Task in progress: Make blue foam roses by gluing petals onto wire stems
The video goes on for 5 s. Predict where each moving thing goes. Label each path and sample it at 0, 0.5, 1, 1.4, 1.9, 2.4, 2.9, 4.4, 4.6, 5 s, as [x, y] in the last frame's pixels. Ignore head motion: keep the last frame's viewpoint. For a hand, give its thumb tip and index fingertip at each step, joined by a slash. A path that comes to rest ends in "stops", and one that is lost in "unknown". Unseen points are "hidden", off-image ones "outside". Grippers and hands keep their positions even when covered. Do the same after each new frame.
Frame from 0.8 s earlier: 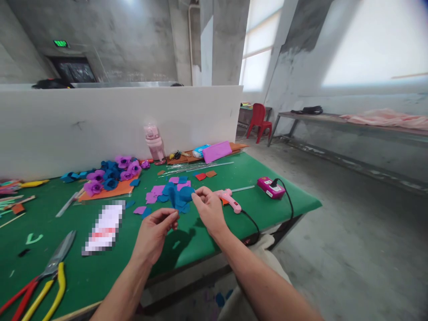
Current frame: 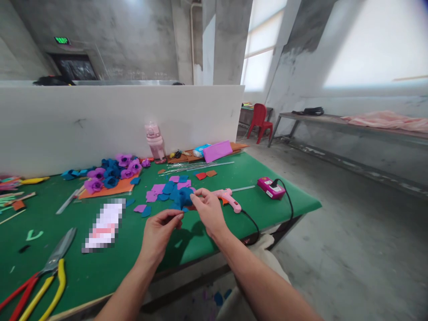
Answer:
blue foam rose on wire stem: [184, 198] [183, 198] [183, 198] [182, 199] [181, 199] [180, 200] [177, 198] [173, 203] stops
left hand: [184, 215]/[184, 214] [184, 215]/[184, 214] [183, 214]/[183, 214] [182, 214]/[182, 215] [181, 215]/[181, 216] [181, 215]/[181, 217] [179, 213]/[180, 216] [171, 211]/[172, 211] stops
right hand: [190, 195]/[193, 200] [190, 196]/[192, 201] [188, 196]/[189, 201] [187, 197]/[189, 201] [187, 198]/[188, 201] [186, 199]/[187, 202] [181, 203]/[181, 200] [174, 214]/[179, 201] stops

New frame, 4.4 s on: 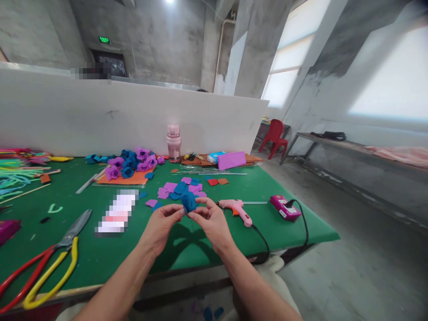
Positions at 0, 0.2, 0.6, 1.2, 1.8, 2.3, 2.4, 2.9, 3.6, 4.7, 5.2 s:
blue foam rose on wire stem: [189, 202] [189, 203] [189, 203] [187, 199] [183, 196] [181, 196] [181, 196] [178, 195] [189, 201] [184, 197] [185, 196]
left hand: [187, 210]/[186, 210] [188, 211]/[187, 210] [189, 211]/[186, 210] [188, 209]/[186, 208] [186, 208]/[183, 208] [184, 207]/[180, 208] [184, 207]/[179, 208] [179, 205]/[176, 207] [191, 212]/[186, 214] [188, 209]/[190, 210] [188, 209]/[186, 209]
right hand: [189, 214]/[194, 202] [190, 214]/[195, 201] [191, 215]/[194, 201] [190, 212]/[191, 206] [190, 214]/[187, 205] [189, 218]/[185, 205] [188, 219]/[184, 205] [198, 207]/[196, 208] [194, 211]/[196, 212] [190, 212]/[191, 213] [190, 211]/[193, 211]

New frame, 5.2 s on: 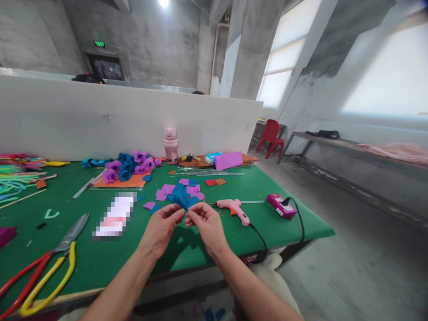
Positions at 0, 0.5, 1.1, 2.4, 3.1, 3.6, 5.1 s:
blue foam rose on wire stem: [182, 197] [179, 199] [178, 198] [184, 207] [173, 206] stops
pink hot glue gun: [233, 207] [233, 207] [233, 207] [231, 205] [233, 198] [216, 202] [207, 210]
left hand: [186, 210]/[184, 210] [185, 212]/[181, 215] [184, 212]/[181, 214] [189, 221]/[183, 220] [180, 219]/[175, 218] [176, 213]/[172, 214] [177, 214]/[173, 214]
right hand: [188, 212]/[190, 212] [184, 215]/[187, 216] [187, 214]/[187, 210] [226, 196]/[225, 197] [235, 205]/[238, 206] [216, 211]/[211, 212] [206, 222]/[202, 217]

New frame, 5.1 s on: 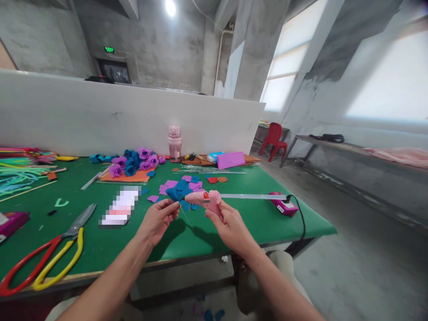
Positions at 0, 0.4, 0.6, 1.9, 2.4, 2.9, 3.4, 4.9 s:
pink hot glue gun: [209, 200] [208, 200] [208, 200] [211, 198] [209, 200] [208, 200] [209, 200] [228, 192]
right hand: [208, 211]/[204, 207] [208, 211]/[203, 204] [208, 211]/[203, 205] [211, 208]/[208, 214] [210, 211]/[207, 217] [209, 211]/[207, 218] [210, 211]/[209, 220] [228, 198]/[225, 199]

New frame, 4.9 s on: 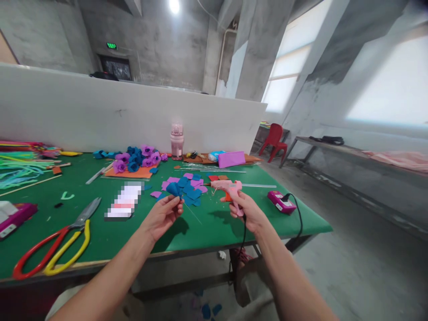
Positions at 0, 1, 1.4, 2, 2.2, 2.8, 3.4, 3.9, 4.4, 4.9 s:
blue foam rose on wire stem: [174, 189] [185, 199] [186, 202] [192, 203] [192, 204] [196, 205] [198, 204] [195, 204] stops
pink hot glue gun: [230, 188] [242, 203] stops
left hand: [180, 199]/[178, 199] [193, 214]/[187, 214] [196, 216]/[189, 216] [199, 218]/[194, 217] [198, 219]/[192, 218] [204, 223]/[196, 221] [208, 223]/[200, 221] [206, 219]/[197, 219] [205, 218]/[196, 217] [202, 218]/[195, 216]
right hand: [230, 194]/[227, 195] [218, 201]/[214, 203] [213, 208]/[208, 210] [207, 213]/[199, 210] [205, 215]/[198, 211] [199, 219]/[199, 212] [201, 216]/[201, 212] [202, 216]/[200, 208] [201, 218]/[198, 209] [198, 226]/[193, 209]

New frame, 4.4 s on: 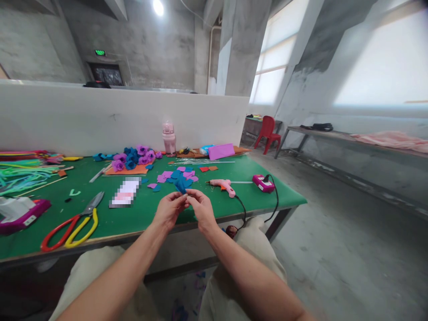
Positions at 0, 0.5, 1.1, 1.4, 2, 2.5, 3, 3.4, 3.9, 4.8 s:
blue foam rose on wire stem: [181, 185] [180, 185] [176, 180] [183, 185] [189, 186] [194, 194] [194, 191] [194, 191] [193, 190] [184, 183]
left hand: [189, 196]/[184, 197] [188, 196]/[183, 196] [184, 191]/[180, 193] [191, 197]/[188, 199] [192, 199]/[190, 198] [189, 199]/[190, 199] [192, 200]/[191, 201] [193, 199]/[192, 201] [194, 200]/[192, 201] [188, 194]/[186, 195]
right hand: [187, 197]/[185, 191] [185, 203]/[181, 191] [202, 185]/[200, 188] [195, 189]/[189, 189] [191, 195]/[189, 192] [189, 199]/[189, 192] [189, 199]/[190, 194] [190, 196]/[191, 198] [189, 197]/[191, 194] [198, 190]/[200, 193]

